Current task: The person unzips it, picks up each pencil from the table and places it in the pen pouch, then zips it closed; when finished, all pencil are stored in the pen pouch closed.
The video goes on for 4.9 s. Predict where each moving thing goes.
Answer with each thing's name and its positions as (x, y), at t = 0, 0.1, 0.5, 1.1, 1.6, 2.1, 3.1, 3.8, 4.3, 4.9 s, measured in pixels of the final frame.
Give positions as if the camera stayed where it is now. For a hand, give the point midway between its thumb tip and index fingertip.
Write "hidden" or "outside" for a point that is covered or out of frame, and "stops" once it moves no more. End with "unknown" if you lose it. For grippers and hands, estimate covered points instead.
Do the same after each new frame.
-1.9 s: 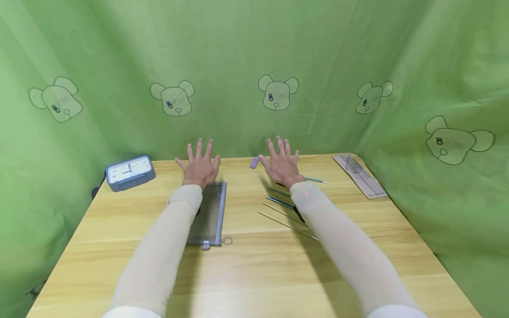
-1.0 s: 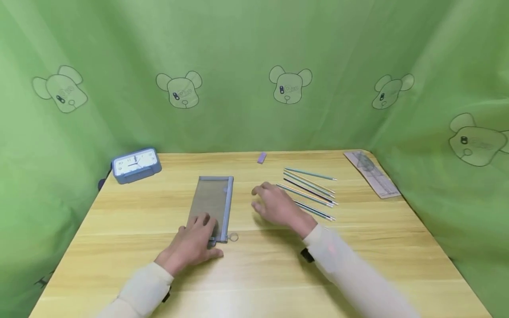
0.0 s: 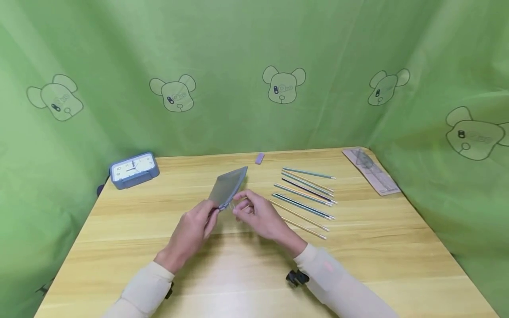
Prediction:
gray mesh zipper pouch: (227, 188) (231, 188) (231, 186) (238, 185) (241, 186) (241, 186) (230, 210) (237, 212) (228, 206) (223, 205)
yellow pencil: (303, 229) (303, 229) (303, 229) (303, 229) (303, 229) (303, 229) (303, 229) (303, 229) (303, 229) (294, 221)
left hand: (231, 210) (232, 209) (236, 208) (234, 206) (232, 207) (230, 210) (220, 222) (240, 223) (237, 217) (236, 217)
right hand: (246, 205) (245, 205) (240, 210) (242, 201) (236, 207) (240, 205) (284, 184) (277, 186) (299, 200) (309, 223)

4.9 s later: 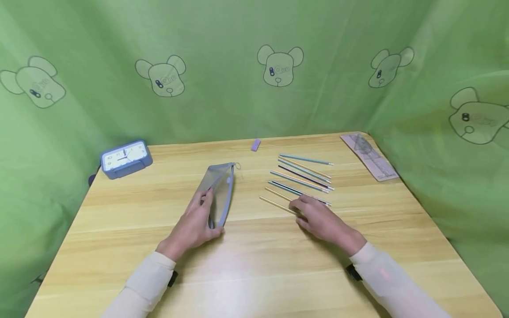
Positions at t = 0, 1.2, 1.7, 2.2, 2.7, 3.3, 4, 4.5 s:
gray mesh zipper pouch: (218, 194) (215, 193) (221, 191) (227, 189) (217, 181) (216, 185) (219, 189) (220, 189)
yellow pencil: (289, 211) (275, 222) (257, 212) (237, 200) (225, 194) hidden hidden hidden
left hand: (231, 207) (229, 205) (234, 203) (243, 203) (241, 198) (232, 194) (233, 197) (234, 199)
right hand: (305, 212) (292, 221) (275, 208) (254, 198) (240, 189) (240, 187) (304, 198) (303, 199)

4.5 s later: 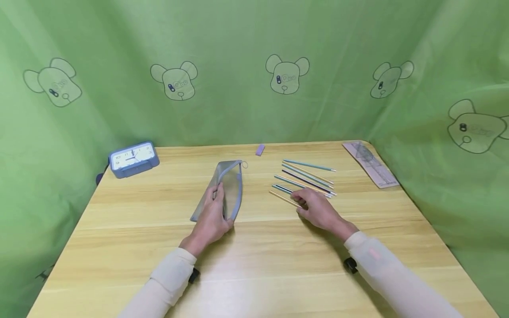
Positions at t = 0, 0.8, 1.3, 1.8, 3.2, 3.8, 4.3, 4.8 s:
gray mesh zipper pouch: (227, 190) (228, 190) (228, 190) (228, 190) (236, 180) (235, 190) stops
yellow pencil: (296, 205) (293, 212) (285, 218) (277, 207) (233, 189) hidden hidden hidden
teal pencil: (285, 191) (285, 191) (285, 191) (285, 191) (285, 191) (285, 191) (294, 201) (296, 205)
black pencil: (287, 189) (287, 189) (287, 189) (287, 189) (287, 189) (287, 189) (287, 189) (299, 202)
right hand: (306, 202) (304, 211) (299, 218) (292, 204) (248, 185) (279, 196) (314, 198) (315, 201)

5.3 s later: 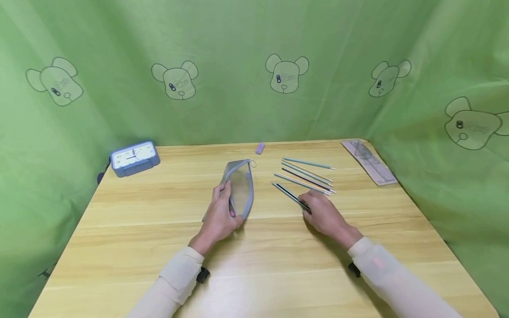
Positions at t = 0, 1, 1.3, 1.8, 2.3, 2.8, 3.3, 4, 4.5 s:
teal pencil: (297, 201) (293, 203) (291, 208) (278, 215) (263, 201) (241, 199) hidden hidden hidden
right hand: (313, 204) (312, 207) (308, 212) (301, 218) (285, 207) (263, 197) (252, 195) (298, 194) (315, 198)

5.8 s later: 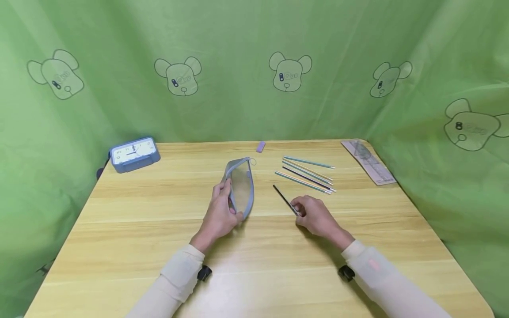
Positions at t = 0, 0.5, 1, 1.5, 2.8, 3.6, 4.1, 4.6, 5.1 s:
gray mesh zipper pouch: (238, 188) (237, 188) (240, 188) (249, 186) (239, 188) stops
black pencil: (293, 208) (288, 201) (265, 203) (254, 199) (229, 179) (233, 178) stops
teal pencil: (303, 183) (303, 183) (303, 183) (303, 183) (303, 183) (301, 184) (301, 187) (299, 196) (290, 208)
left hand: (247, 196) (246, 196) (250, 196) (257, 199) (249, 196) stops
right hand: (307, 211) (306, 207) (279, 209) (262, 201) (319, 187) (320, 190) (319, 192) (312, 201) (304, 211)

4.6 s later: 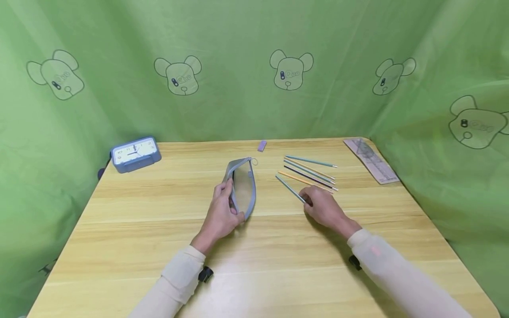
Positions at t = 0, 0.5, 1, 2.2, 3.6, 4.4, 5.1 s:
gray mesh zipper pouch: (240, 188) (241, 189) (241, 189) (250, 184) (238, 190) stops
teal pencil: (300, 197) (290, 207) (290, 197) (249, 192) (236, 191) stops
yellow pencil: (305, 182) (305, 182) (305, 182) (305, 182) (301, 181) (305, 187) (303, 194)
left hand: (249, 196) (250, 197) (250, 197) (261, 199) (248, 196) stops
right hand: (314, 201) (306, 211) (308, 204) (262, 200) (321, 186) (323, 191) (319, 196)

